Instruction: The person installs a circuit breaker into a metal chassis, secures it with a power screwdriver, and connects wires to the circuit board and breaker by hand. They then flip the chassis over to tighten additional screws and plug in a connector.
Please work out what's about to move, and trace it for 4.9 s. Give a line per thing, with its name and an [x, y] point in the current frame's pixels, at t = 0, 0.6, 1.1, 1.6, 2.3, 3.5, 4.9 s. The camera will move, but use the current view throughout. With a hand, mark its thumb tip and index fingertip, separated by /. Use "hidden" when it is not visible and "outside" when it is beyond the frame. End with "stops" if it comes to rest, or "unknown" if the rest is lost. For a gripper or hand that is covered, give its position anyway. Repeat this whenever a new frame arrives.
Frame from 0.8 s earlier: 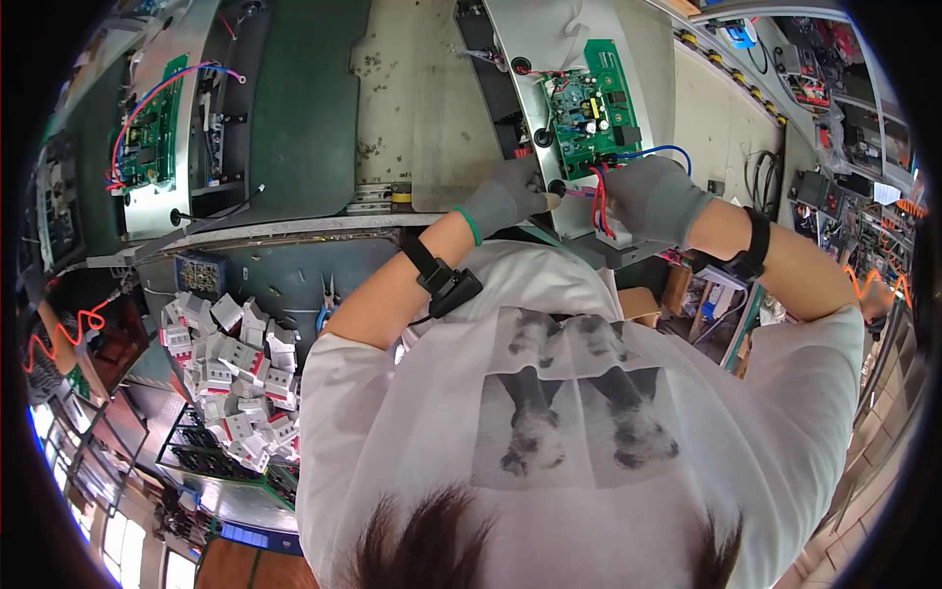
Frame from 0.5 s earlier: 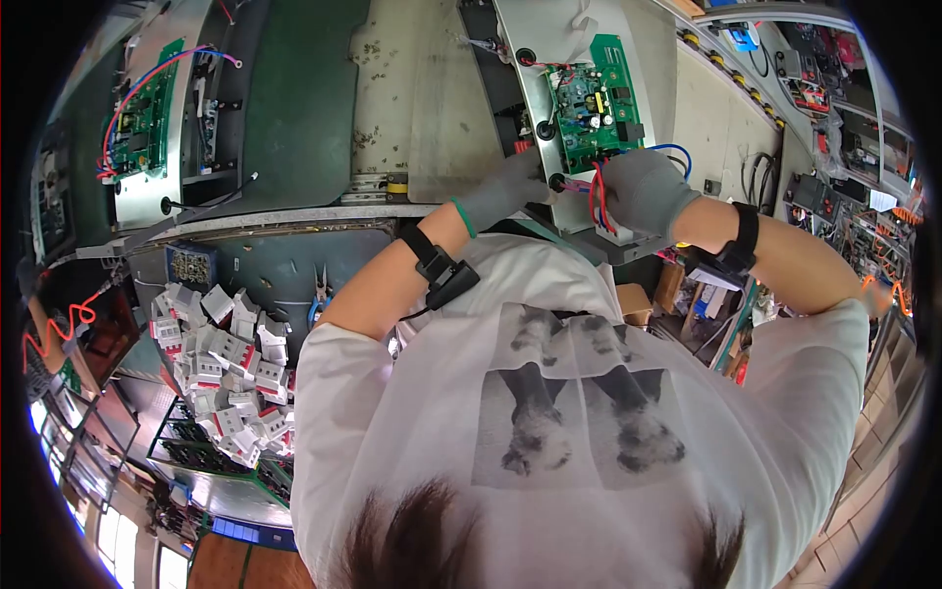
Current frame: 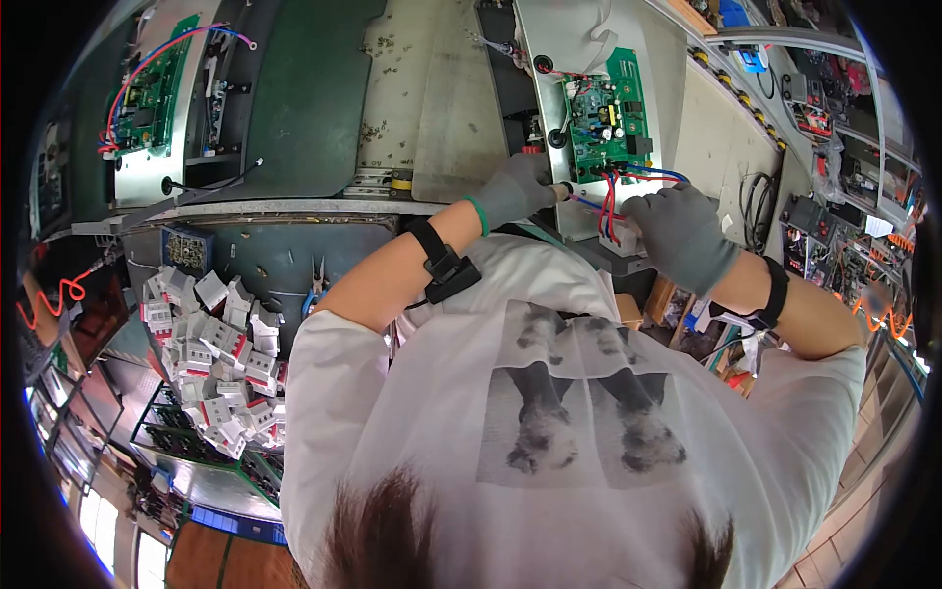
metal chassis with green circuit board: [589, 125] [589, 125] [589, 125] [589, 125] [589, 125] [568, 110] [604, 87]
red and blue wires: [598, 205] [597, 196] [614, 194] [612, 198] [585, 195] [586, 186] [586, 186]
left hand: [566, 194]/[560, 179] [568, 195]/[550, 181] [569, 194]/[556, 179] [550, 202]/[563, 182] [551, 192]/[559, 189] [489, 156]/[484, 144] [608, 27]/[592, 15]
right hand: [642, 234]/[633, 213] [648, 221]/[643, 199] [670, 205]/[658, 193] [664, 208]/[664, 203] [619, 216]/[627, 213] [650, 275]/[656, 230] [702, 80]/[698, 71]

